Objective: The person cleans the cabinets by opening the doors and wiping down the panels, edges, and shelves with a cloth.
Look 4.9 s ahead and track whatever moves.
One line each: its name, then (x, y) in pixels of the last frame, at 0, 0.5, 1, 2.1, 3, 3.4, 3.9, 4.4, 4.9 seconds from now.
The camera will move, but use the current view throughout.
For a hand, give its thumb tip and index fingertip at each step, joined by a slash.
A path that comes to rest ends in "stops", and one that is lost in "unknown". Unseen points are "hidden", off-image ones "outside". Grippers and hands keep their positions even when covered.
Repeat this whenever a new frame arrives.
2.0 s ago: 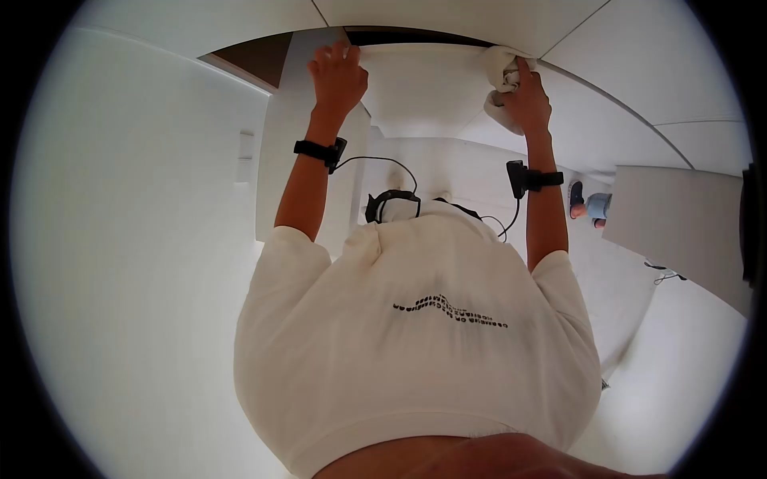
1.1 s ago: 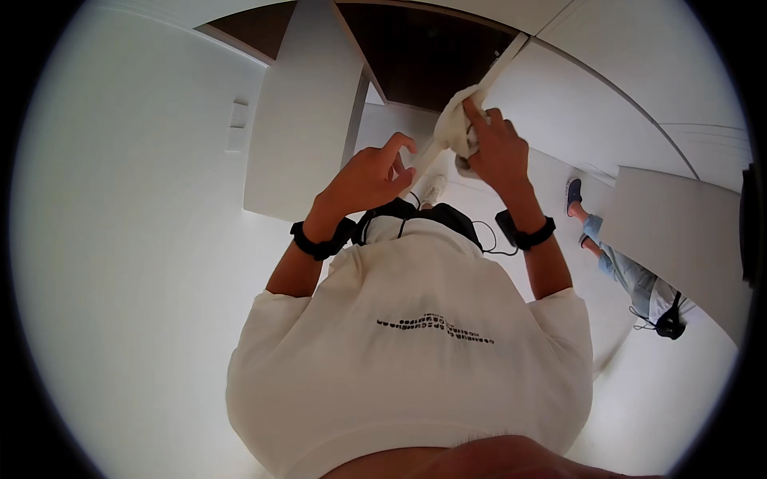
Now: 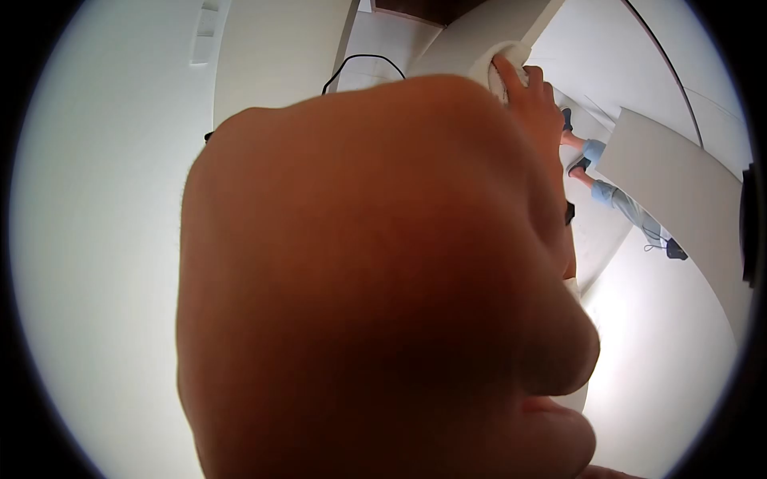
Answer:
white cleaning cloth: (503, 68) outside (529, 11) (490, 60) (484, 112) (529, 83) (560, 40) (550, 46) (563, 17)
white cabinet door: (479, 46) (479, 46) (504, 9) (498, 4) (506, 40) (525, 34) (514, 43) (515, 47) (500, 46)
left hand: (511, 405)/(465, 409) (394, 71)/(413, 77) (489, 75)/(488, 43) (459, 83)/(469, 64) (521, 49)/(531, 39) (555, 29)/(552, 3) outside/(538, 10) (548, 41)/(547, 33) outside/(541, 13)
right hand: (503, 107)/(495, 61) (531, 12)/outside (533, 28)/outside (497, 69)/(496, 30) (485, 133)/(503, 95) (538, 105)/(542, 63) (559, 58)/(572, 11) (556, 81)/(551, 24) (567, 40)/outside

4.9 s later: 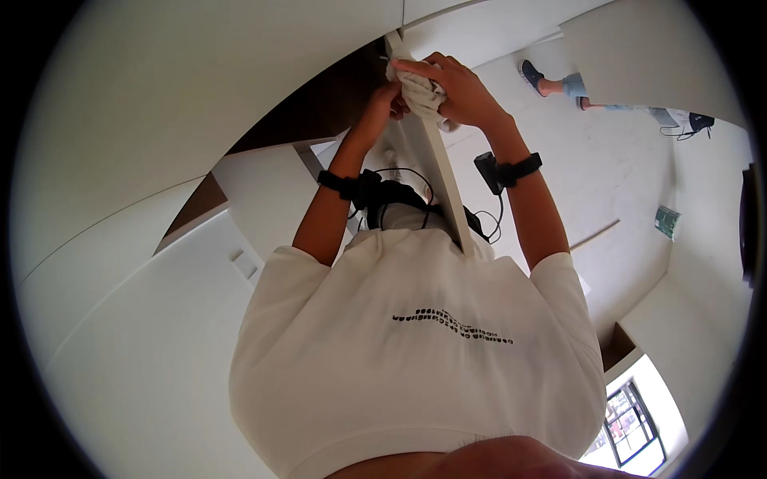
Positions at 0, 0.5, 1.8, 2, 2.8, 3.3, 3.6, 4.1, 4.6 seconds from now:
white cleaning cloth: (421, 93) (437, 124) (489, 196) (463, 187) (432, 185) (416, 100) (414, 127) (423, 226) (432, 178)
left hand: (396, 78)/(408, 97) (426, 139)/(420, 156) (478, 102)/(464, 91) (473, 106)/(462, 94) (412, 219)/(410, 185) (442, 257)/(416, 198) (447, 248)/(417, 197) (441, 246)/(441, 220) (461, 229)/(447, 191)
right hand: (446, 103)/(398, 65) (463, 147)/(425, 102) (474, 219)/(479, 204) (446, 208)/(458, 181) (442, 205)/(425, 182) (410, 101)/(401, 71) (416, 136)/(413, 107) (434, 237)/(424, 194) (441, 190)/(427, 137)

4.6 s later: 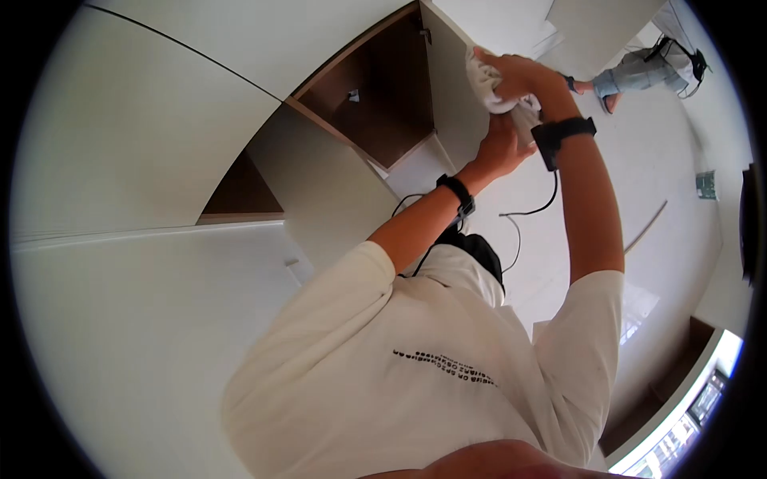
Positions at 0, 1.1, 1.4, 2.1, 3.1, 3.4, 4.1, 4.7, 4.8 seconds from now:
white cleaning cloth: (491, 86) (548, 86) (540, 83) (473, 42) (540, 122) (530, 142) (471, 117) (457, 153) (424, 147)
white cabinet door: (461, 102) (480, 92) (477, 77) (473, 83) (473, 83) (473, 83) (461, 91) (462, 83) (462, 83)
left hand: (534, 147)/(509, 102) (537, 143)/(535, 112) (528, 120)/(528, 104) (449, 49)/(443, 49) (528, 137)/(504, 108) (528, 164)/(504, 129) (501, 156)/(464, 119) (454, 143)/(435, 117) (429, 144)/(402, 126)
right hand: (503, 91)/(476, 53) (566, 101)/(552, 62) (552, 94)/(545, 57) (483, 51)/(487, 22) (542, 106)/(542, 86) (536, 135)/(533, 116) (470, 95)/(470, 97) (501, 162)/(474, 136) (484, 154)/(463, 127)

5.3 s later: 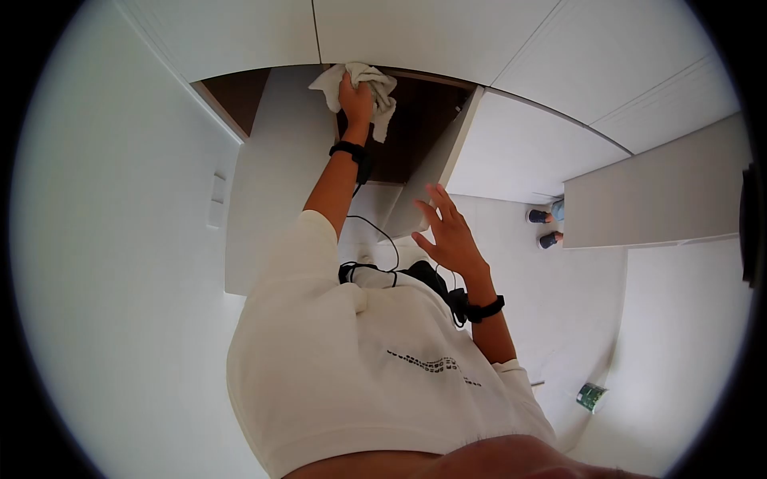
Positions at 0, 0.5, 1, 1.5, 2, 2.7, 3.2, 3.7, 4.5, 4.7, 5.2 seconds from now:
white cleaning cloth: (360, 93) (399, 98) (396, 95) (413, 99) (316, 141) (285, 267) (288, 219) (384, 90) (358, 95) (394, 100) (484, 119)
white cabinet door: (434, 170) (434, 170) (468, 165) (449, 170) (443, 175) (394, 145) (386, 141) (409, 125) stops
left hand: (363, 79)/(353, 68) (387, 86)/(380, 73) (417, 94)/(409, 75) (419, 92)/(413, 75) (290, 123)/(297, 120) (264, 252)/(270, 253) (258, 208)/(271, 206) (381, 71)/(378, 77) (354, 70)/(345, 69) (398, 79)/(385, 75) (486, 103)/(474, 100)
right hand: (417, 234)/(420, 204) (442, 240)/(442, 216) (469, 243)/(470, 225) (466, 244)/(466, 225) (463, 234)/(452, 224) (360, 143)/(341, 111) (345, 113)/(334, 80) (448, 171)/(441, 156) (574, 139)/(580, 125) (572, 141)/(577, 126) (576, 154)/(580, 139)

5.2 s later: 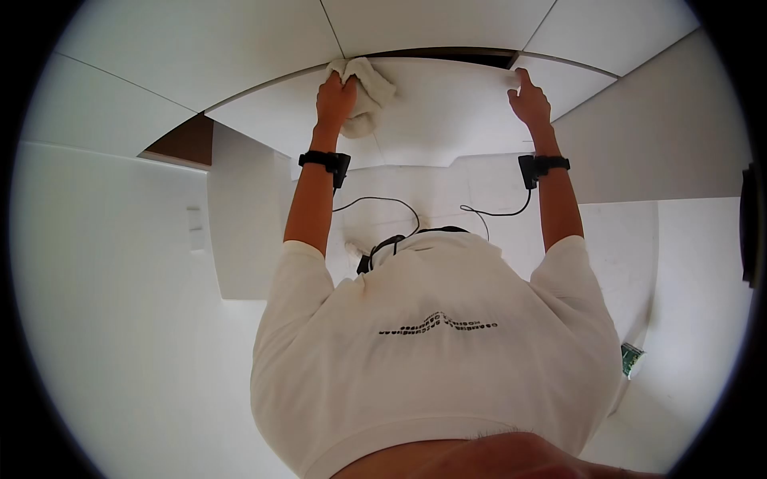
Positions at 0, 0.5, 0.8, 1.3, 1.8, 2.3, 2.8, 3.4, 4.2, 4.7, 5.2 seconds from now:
white cleaning cloth: (361, 93) (414, 106) (465, 169) (386, 113) (395, 160) (398, 188) (377, 107) (415, 210) (366, 117) (412, 201) (386, 234)
white cabinet door: (434, 110) (433, 140) (411, 137) (412, 159) (396, 156) (382, 129) (400, 177) (403, 167) (419, 163) (397, 160) (397, 160)
left hand: (352, 77)/(345, 77) (442, 118)/(429, 112) (480, 175)/(475, 165) (393, 93)/(385, 87) (409, 147)/(399, 133) (414, 188)/(409, 165) (385, 84)/(378, 75) (426, 216)/(430, 198) (374, 102)/(372, 95) (417, 202)/(420, 187) (383, 255)/(380, 221)
right hand: (514, 93)/(519, 70) (508, 157)/(512, 148) (497, 175)/(499, 170) (457, 194)/(470, 199) (449, 203)/(451, 184) (416, 198)/(416, 157) (405, 176)/(401, 130) (441, 180)/(422, 161) (434, 221)/(419, 187) (432, 198)/(426, 152) (440, 216)/(411, 179)

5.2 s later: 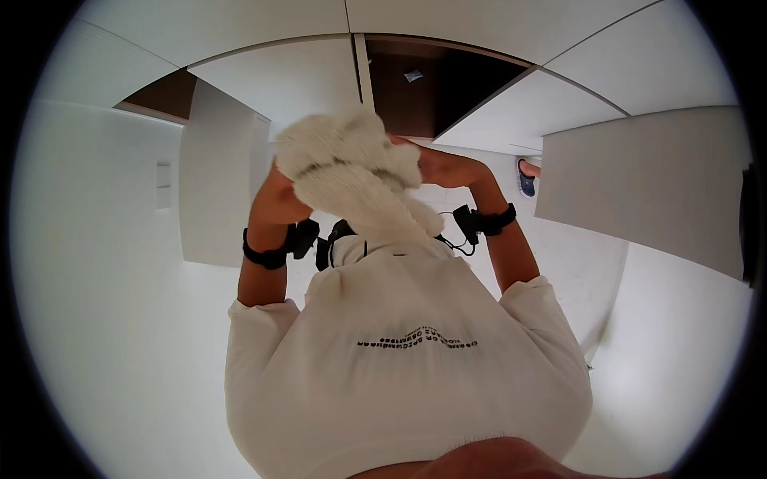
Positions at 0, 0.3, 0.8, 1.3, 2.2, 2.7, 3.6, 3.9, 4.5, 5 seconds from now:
white cleaning cloth: (354, 170) (421, 112) (430, 89) (480, 80) (468, 85) (417, 78) (503, 81) (462, 65) (459, 69) (515, 91)
white cabinet door: (366, 96) (366, 96) (374, 129) (369, 110) (383, 111) (378, 112) (443, 95) (439, 93) (441, 90) (454, 94)
left hand: (347, 194)/(350, 154) (404, 160)/(413, 138) (426, 153)/(430, 133) (388, 129)/(396, 107) (394, 138)/(389, 97) (417, 157)/(415, 152) (457, 142)/(442, 141) (455, 140)/(440, 140) (460, 137)/(444, 137) (465, 133)/(453, 132)
right hand: (412, 174)/(387, 136) (457, 117)/(408, 118) (475, 84)/(465, 72) (489, 61)/(501, 54) (473, 82)/(487, 55) (422, 71)/(429, 42) (503, 76)/(513, 66) (468, 61)/(474, 57) (472, 69)/(473, 53) (526, 90)/(536, 66)

